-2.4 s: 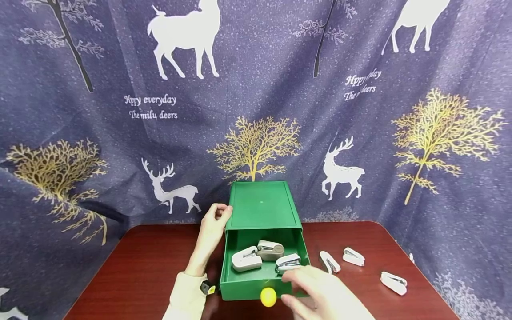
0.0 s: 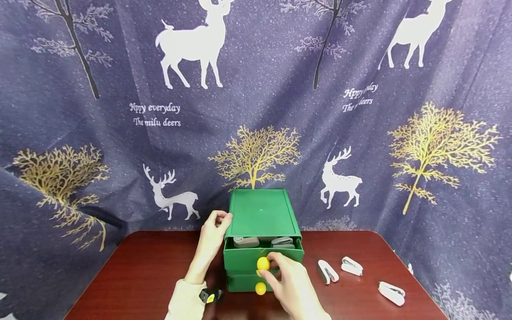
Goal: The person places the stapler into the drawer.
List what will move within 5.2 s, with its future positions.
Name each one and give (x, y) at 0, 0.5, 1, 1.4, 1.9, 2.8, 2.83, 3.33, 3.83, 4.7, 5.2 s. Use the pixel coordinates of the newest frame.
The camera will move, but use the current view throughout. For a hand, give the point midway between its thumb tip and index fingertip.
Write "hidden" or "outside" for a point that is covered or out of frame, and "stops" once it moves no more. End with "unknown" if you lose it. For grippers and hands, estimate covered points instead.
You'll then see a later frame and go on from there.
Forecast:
green drawer with yellow knob: (258, 275) (258, 275) (258, 275) (258, 275) (258, 275) (261, 266) (260, 266) (261, 270) (263, 275) (263, 288) (263, 290)
right hand: (261, 267) (262, 258) (261, 253) (262, 253) (262, 268) (261, 276) (261, 276) (262, 281) (263, 295) outside unknown

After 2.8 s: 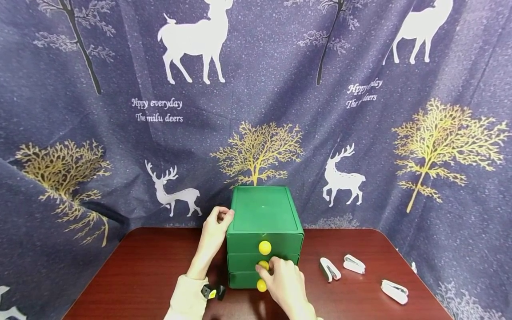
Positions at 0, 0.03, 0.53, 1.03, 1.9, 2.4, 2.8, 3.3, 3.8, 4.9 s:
green drawer with yellow knob: (262, 263) (262, 263) (263, 266) (264, 272) (265, 285) (265, 286) stops
right hand: (263, 273) (262, 273) (264, 278) (264, 292) (265, 318) unknown

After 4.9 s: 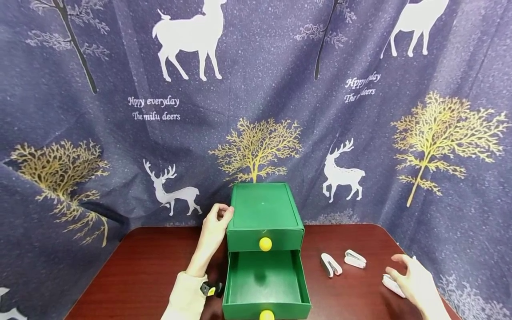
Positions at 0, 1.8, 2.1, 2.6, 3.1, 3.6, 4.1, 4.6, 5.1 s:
small white stapler: (394, 284) hidden (396, 276) (365, 257) (345, 256) (316, 263) (276, 269) (256, 273) (251, 278)

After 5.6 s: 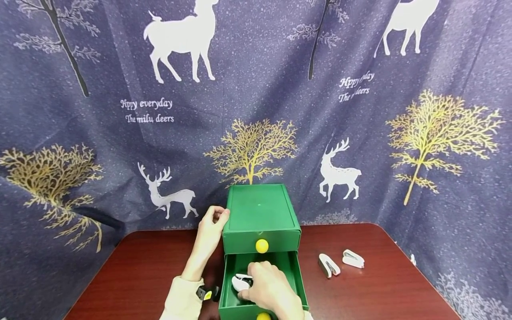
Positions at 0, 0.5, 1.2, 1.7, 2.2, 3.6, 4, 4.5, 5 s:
right hand: (243, 292) (242, 293) (239, 289) (251, 279) (298, 254) (332, 266) (330, 273) (333, 273) (335, 274)

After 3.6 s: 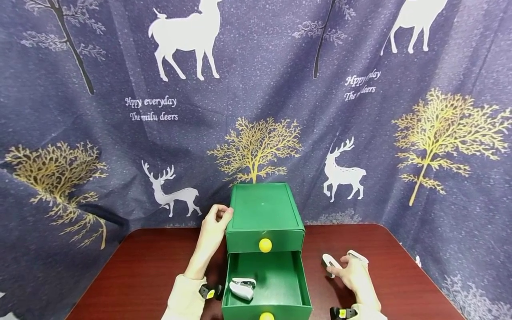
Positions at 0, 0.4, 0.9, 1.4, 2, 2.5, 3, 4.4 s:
small white stapler: (332, 265) (332, 265) (334, 265) (335, 267) (341, 257) (337, 251) (316, 258) (266, 270)
right hand: (336, 266) (333, 274) (336, 274) (339, 274) (346, 260) (339, 253) (319, 261) (270, 277)

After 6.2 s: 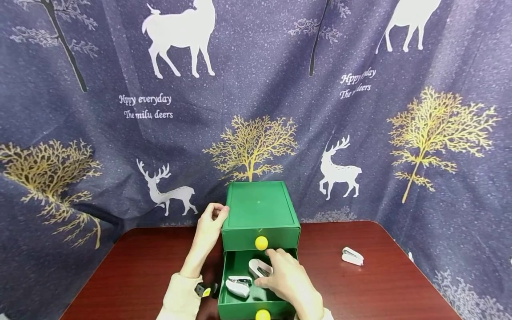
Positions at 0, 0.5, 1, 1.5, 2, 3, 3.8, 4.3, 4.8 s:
small white stapler: (353, 256) (353, 256) (353, 256) (353, 256) (353, 256) (353, 256) (350, 255) (349, 255) (343, 250)
right hand: (259, 273) (267, 268) (295, 254) (314, 247) (331, 247) (345, 253) (344, 254) (345, 258) (339, 253)

